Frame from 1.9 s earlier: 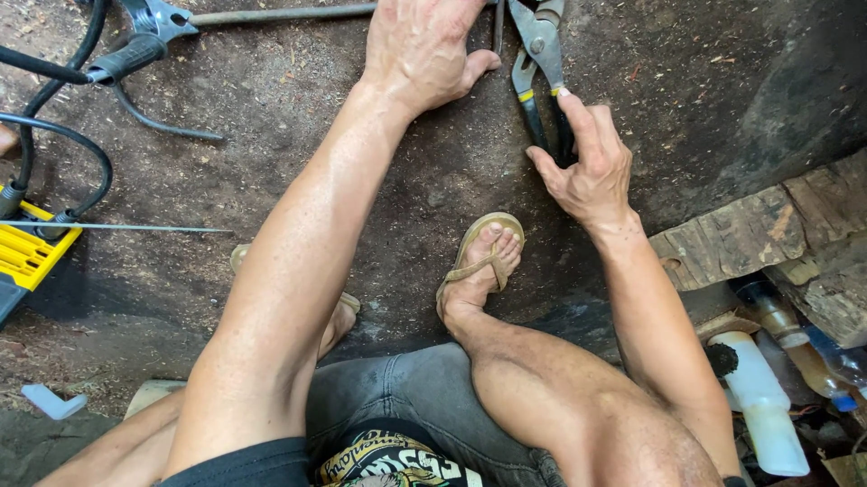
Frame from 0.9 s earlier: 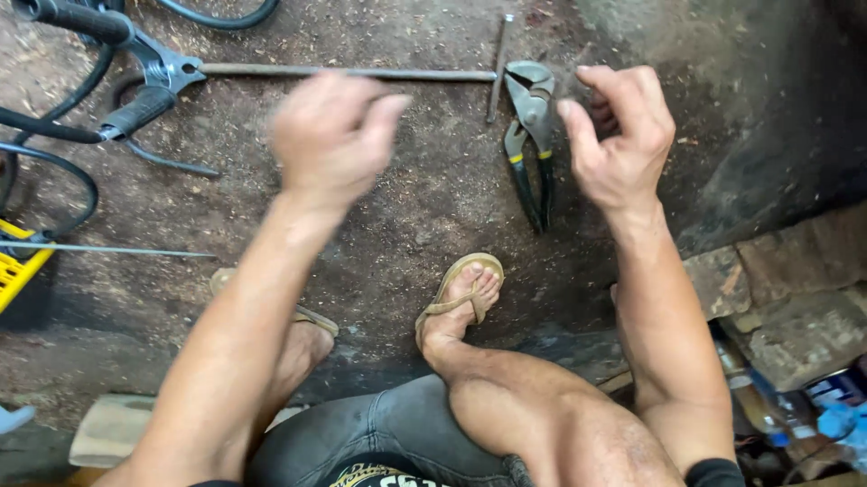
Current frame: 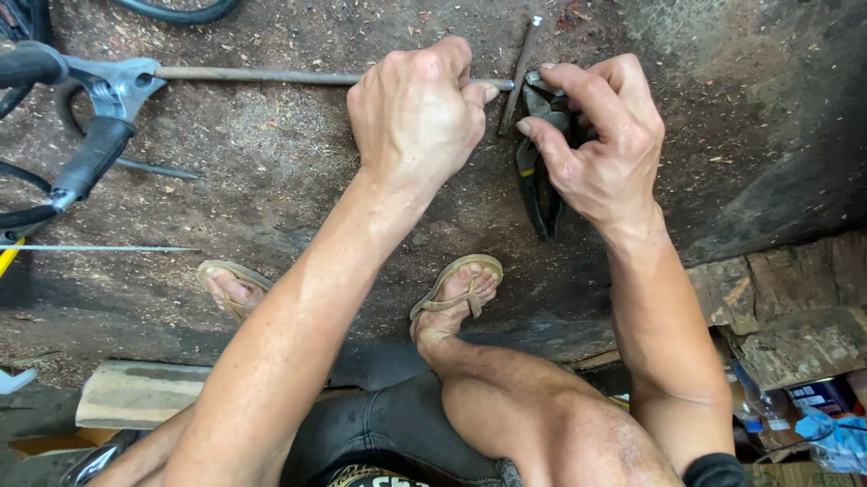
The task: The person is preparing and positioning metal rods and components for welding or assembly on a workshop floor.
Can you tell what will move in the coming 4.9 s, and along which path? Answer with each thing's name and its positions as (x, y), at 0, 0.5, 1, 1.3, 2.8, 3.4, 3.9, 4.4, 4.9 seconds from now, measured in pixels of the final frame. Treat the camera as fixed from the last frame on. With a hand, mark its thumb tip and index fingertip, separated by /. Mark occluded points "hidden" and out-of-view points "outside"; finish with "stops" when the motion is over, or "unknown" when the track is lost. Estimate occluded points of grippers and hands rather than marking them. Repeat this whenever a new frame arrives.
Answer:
groove-joint pliers with black and yellow handles: (534, 152) (534, 152) (534, 152) (603, 165) (733, 167) stops
long metal rod with hooked end: (278, 76) (285, 75) (284, 57) (284, 57) (374, 59) (385, 64) (376, 63) (378, 40) (389, 43)
short metal rod: (519, 76) (519, 76) (519, 76) (519, 76) (622, 95) (614, 99) (615, 96) (624, 94) (637, 95)
left hand: (487, 78)/(460, 91) (500, 101)/(461, 103) (87, 170)/(21, 152) (92, 147)/(55, 133) (145, 132)/(137, 122) (157, 132)/(146, 117) (160, 134)/(146, 111) (128, 98)/(118, 75) (148, 104)/(135, 77)
right hand: (526, 125)/(555, 77) (539, 139)/(577, 91) (530, 204)/(626, 160) (564, 199)/(644, 172) (603, 146)/(610, 148) (599, 134)/(607, 135) (609, 117)/(614, 116) (615, 112)/(617, 119) (627, 109)/(631, 121)

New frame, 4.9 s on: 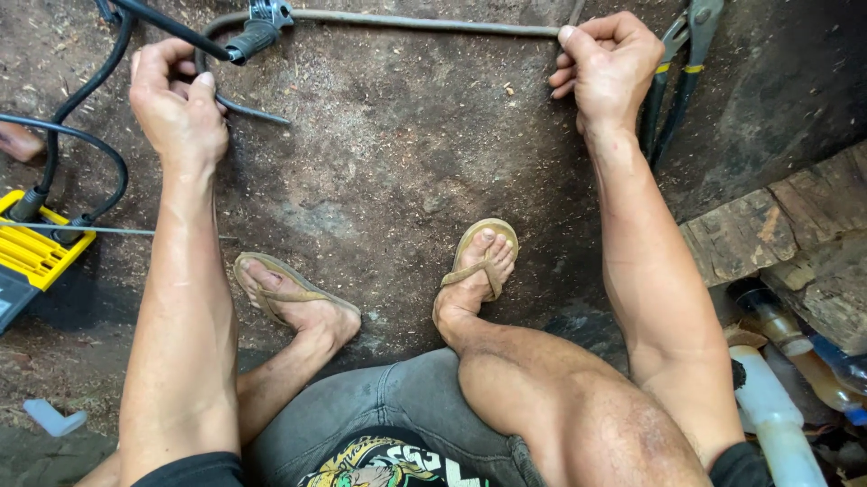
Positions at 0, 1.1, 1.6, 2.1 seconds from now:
long metal rod with hooked end: (379, 19) (356, 8) stops
short metal rod: (576, 14) (551, 29) (551, 31) (546, 41)
left hand: (203, 82)/(196, 55) (487, 18)/(491, 1) (489, 19)/(490, 9) (491, 24)/(487, 15)
right hand: (569, 23)/(576, 34) (554, 34)/(561, 16) (555, 33)/(559, 23) (556, 27)/(556, 23)

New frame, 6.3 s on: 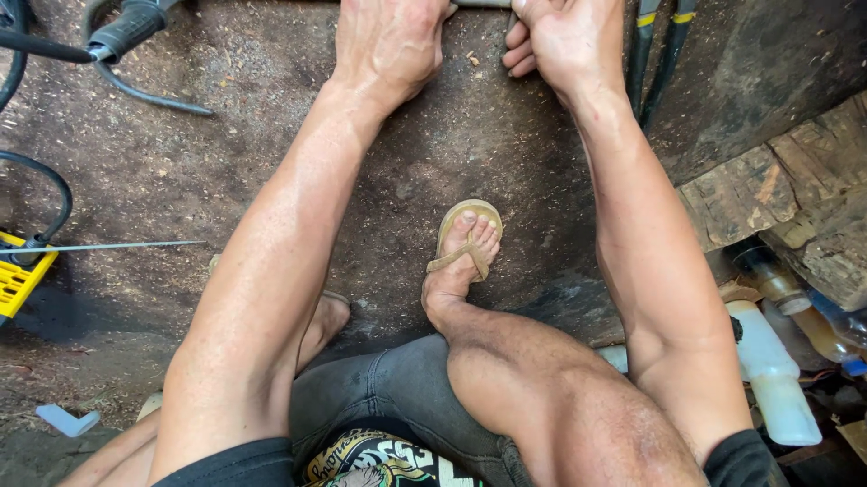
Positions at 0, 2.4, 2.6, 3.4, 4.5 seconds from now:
short metal rod: (513, 16) (508, 37) stops
right hand: outside/(516, 18) (523, 3)/(520, 28) (533, 3)/(530, 26) (517, 16)/(518, 25) (513, 4)/(515, 26)

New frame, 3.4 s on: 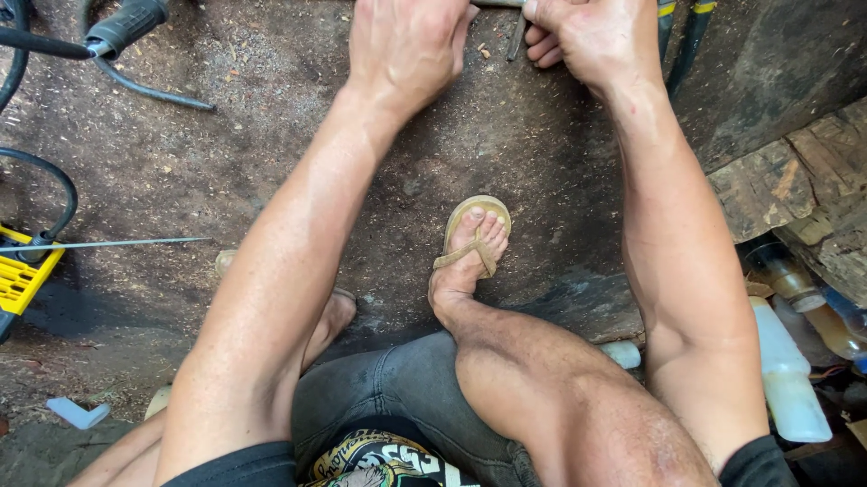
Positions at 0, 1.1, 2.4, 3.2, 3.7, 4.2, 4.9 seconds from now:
groove-joint pliers with black and yellow handles: (688, 24) (688, 24) (688, 24) (667, 37) (601, 68) (596, 65) (593, 60)
right hand: (532, 2)/(533, 11) outside/(530, 12) outside (647, 114)/(701, 59) (615, 139)/(646, 92) (611, 143)/(640, 88) (609, 140)/(637, 86)

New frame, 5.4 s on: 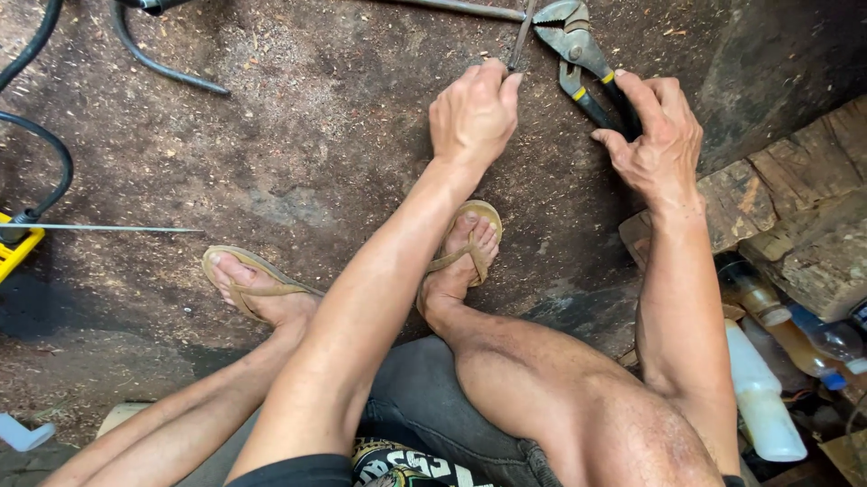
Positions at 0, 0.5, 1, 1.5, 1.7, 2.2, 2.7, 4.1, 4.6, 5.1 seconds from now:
groove-joint pliers with black and yellow handles: (585, 68) (583, 71) (583, 74) (582, 74) (582, 72) (546, 55) stops
long metal rod with hooked end: (440, 4) (440, 4) (440, 4) (440, 4) (440, 4) outside outside outside outside outside
left hand: (513, 76)/(498, 89) (518, 66)/(501, 86) (514, 69)/(501, 90) (514, 72)/(498, 90) (513, 72)/(497, 85) (461, 35)/(460, 6) (431, 40)/(443, 9) (432, 37)/(444, 19) (439, 37)/(444, 25) (444, 32)/(446, 23)
right hand: (594, 141)/(622, 84) (593, 141)/(620, 84) (593, 144)/(620, 88) (593, 143)/(620, 86) (592, 144)/(619, 86) (556, 101)/(582, 48) (507, 88)/(513, 35) (512, 86)/(507, 44) (518, 80)/(508, 43) (526, 78)/(512, 47)

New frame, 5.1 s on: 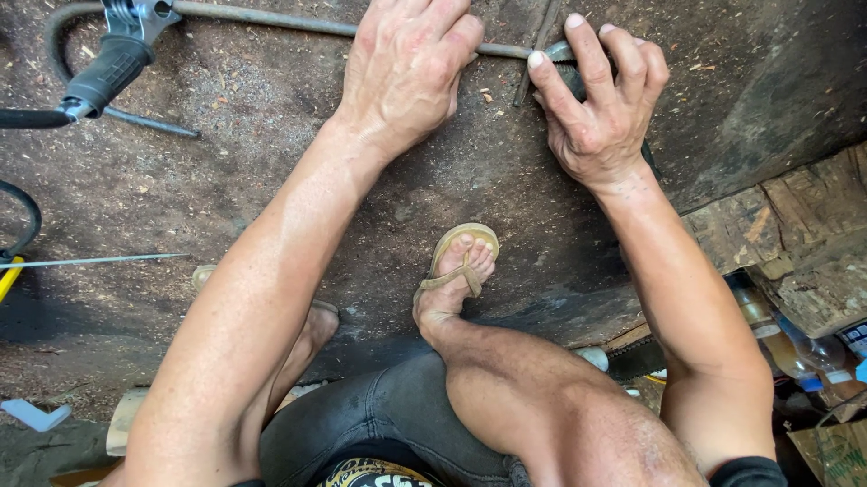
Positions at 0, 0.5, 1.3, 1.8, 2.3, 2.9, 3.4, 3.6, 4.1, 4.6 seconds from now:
short metal rod: (538, 45) (540, 46) (552, 54) (525, 51) (523, 54) (522, 55) (528, 55) (530, 52) (537, 51) (538, 54)
left hand: (459, 49)/(461, 39) (461, 50)/(466, 38) (445, 56)/(447, 44) (443, 52)/(450, 40) (444, 54)/(452, 42) (439, 54)/(450, 51) (447, 55)/(453, 57) (450, 59)/(458, 56) (460, 56)/(469, 54) (465, 57)/(474, 51)
right hand: (549, 94)/(537, 62) (543, 97)/(546, 56) (535, 119)/(590, 15) (519, 121)/(561, 13) (518, 117)/(560, 13) (514, 118)/(558, 21) (525, 121)/(566, 19) (527, 116)/(570, 17) (533, 113)/(573, 19) (534, 115)/(580, 18)

